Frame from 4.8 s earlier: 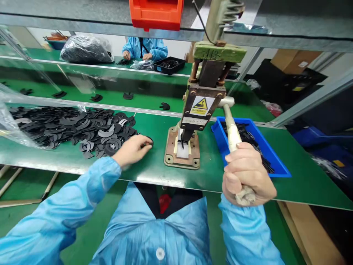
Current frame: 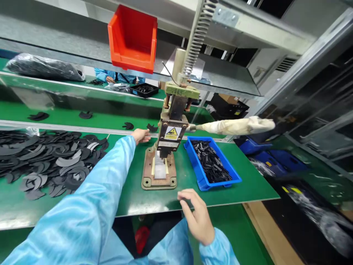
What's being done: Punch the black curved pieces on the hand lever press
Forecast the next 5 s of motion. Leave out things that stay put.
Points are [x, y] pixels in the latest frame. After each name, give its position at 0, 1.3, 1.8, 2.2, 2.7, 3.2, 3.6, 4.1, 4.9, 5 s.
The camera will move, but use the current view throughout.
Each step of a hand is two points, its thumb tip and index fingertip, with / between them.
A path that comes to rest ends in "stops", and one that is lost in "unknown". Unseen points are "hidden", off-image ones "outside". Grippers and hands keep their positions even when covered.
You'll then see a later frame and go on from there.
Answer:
tape-wrapped press lever: [232, 127] [232, 127] [232, 127] [232, 127] [232, 127] [232, 129] [196, 156] stops
small black clip: hidden [212, 165] [210, 166] [157, 202] [157, 204] [157, 159] [156, 160] hidden hidden hidden
black curved piece: hidden hidden hidden hidden hidden hidden hidden [110, 165] [133, 162] [134, 163]
right hand: [183, 203]/[178, 197] [215, 165]/[212, 159] [211, 167]/[208, 164] [166, 200]/[160, 197] [165, 198]/[160, 194] [232, 140]/[232, 121] [194, 181]/[200, 187] [192, 181]/[196, 187] stops

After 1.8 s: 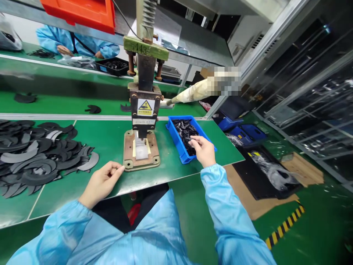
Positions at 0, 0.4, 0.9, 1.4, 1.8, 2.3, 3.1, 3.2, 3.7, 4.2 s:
tape-wrapped press lever: [201, 90] [201, 90] [201, 90] [203, 88] [172, 127] [171, 126] [171, 126] stops
small black clip: [190, 140] [140, 177] [140, 179] [139, 140] [138, 141] hidden hidden hidden hidden hidden
black curved piece: hidden hidden hidden hidden hidden [80, 152] [108, 144] [109, 146] [118, 137] [134, 140]
left hand: [123, 169]/[121, 171] [139, 184]/[143, 173] [134, 181]/[138, 177] [133, 144]/[138, 142] [135, 145]/[140, 143] [88, 159]/[89, 144] [110, 147]/[106, 145] [109, 147]/[106, 143] [119, 136]/[115, 145] [140, 138]/[133, 142]
right hand: [191, 140]/[189, 139] [149, 174]/[143, 173] [147, 173]/[143, 171] [200, 96]/[202, 78] [171, 150]/[178, 156] [170, 152]/[175, 157] [170, 152]/[174, 157] stops

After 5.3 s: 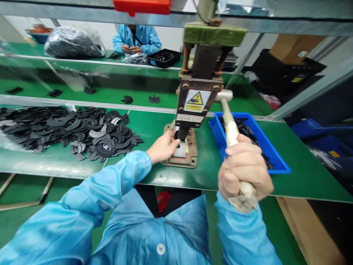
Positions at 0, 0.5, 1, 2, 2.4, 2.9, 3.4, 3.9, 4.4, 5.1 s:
tape-wrapped press lever: [231, 131] [228, 130] [228, 132] [228, 132] [227, 131] [227, 131] [227, 131] [323, 45] outside outside
black curved piece: [177, 140] [178, 141] [178, 141] [178, 141] [178, 141] [178, 141] [178, 141] [176, 138] [174, 166] [168, 165]
black curved piece: hidden [135, 140] [146, 138] [170, 136] [171, 136] [171, 137] [170, 137] [168, 139] [160, 164] [162, 174]
left hand: [179, 142]/[177, 140] [133, 145]/[137, 136] [150, 141]/[151, 138] [173, 136]/[167, 138] [174, 136]/[168, 137] [175, 137]/[167, 138] [176, 138]/[168, 138] [176, 137]/[167, 140] [170, 162]/[159, 165] [165, 170]/[158, 167]
right hand: [222, 171]/[226, 175] [224, 168]/[228, 175] [223, 168]/[227, 174] [223, 169]/[227, 175] [222, 169]/[227, 176] [223, 170]/[228, 175] [224, 167]/[228, 174] [291, 101]/outside [166, 167]/[170, 163] [168, 175]/[166, 174]

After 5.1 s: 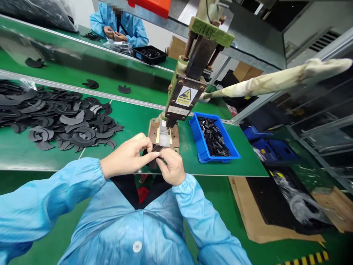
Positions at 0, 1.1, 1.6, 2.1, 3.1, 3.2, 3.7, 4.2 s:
black curved piece: [155, 156] [154, 93] stops
small black clip: hidden hidden hidden [216, 140] [162, 164] [163, 165] [162, 166] [160, 135]
left hand: [157, 154]/[149, 152] [156, 108]/[152, 107] [136, 148]/[139, 140] [134, 155]/[134, 143] [160, 169]/[166, 162] [160, 170]/[166, 163] [159, 169]/[163, 162] [155, 138]/[158, 137]
right hand: [158, 160]/[156, 159] [193, 165]/[190, 161] [209, 150]/[210, 145] [218, 142]/[217, 141] [171, 162]/[168, 162] [170, 162]/[168, 163] [169, 163]/[167, 164] [213, 135]/[215, 128]

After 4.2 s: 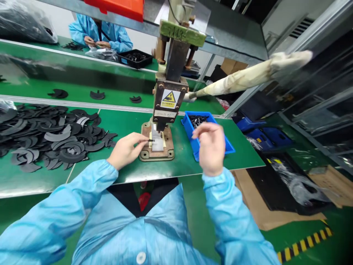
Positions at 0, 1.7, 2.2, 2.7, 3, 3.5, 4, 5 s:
tape-wrapped press lever: [245, 78] hidden hidden [200, 126] [199, 124] [200, 124] [199, 122] [196, 122]
black curved piece: hidden hidden hidden [141, 132] [148, 130] [152, 134] [153, 135] [156, 136]

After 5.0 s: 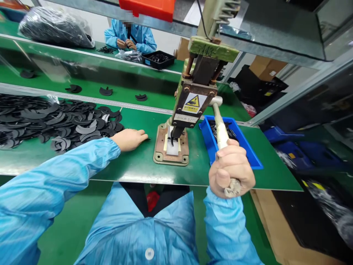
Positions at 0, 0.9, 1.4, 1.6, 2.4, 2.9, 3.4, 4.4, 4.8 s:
tape-wrapped press lever: [222, 132] [221, 132] [222, 132] [221, 131] [309, 86] stops
black curved piece: [172, 140] [172, 140] [172, 140] [172, 140] [172, 157] [168, 160] [165, 156] hidden hidden
black curved piece: [146, 138] [166, 135] [165, 137] [166, 136] [162, 155] [159, 158] [159, 164] [161, 100] [161, 100]
left hand: [142, 140]/[144, 142] [169, 137]/[164, 137] [171, 138]/[163, 138] [171, 138]/[164, 139] [168, 156]/[158, 159] [167, 158]/[157, 159] [166, 162]/[158, 159] [160, 126]/[157, 122] [156, 139]/[153, 135]
right hand: [219, 167]/[222, 175] [217, 169]/[222, 176] [219, 167]/[222, 175] [219, 169]/[220, 177] [166, 160]/[168, 157] [167, 165]/[166, 164] [165, 171]/[163, 169] [226, 152]/[228, 146] [223, 151]/[226, 151]

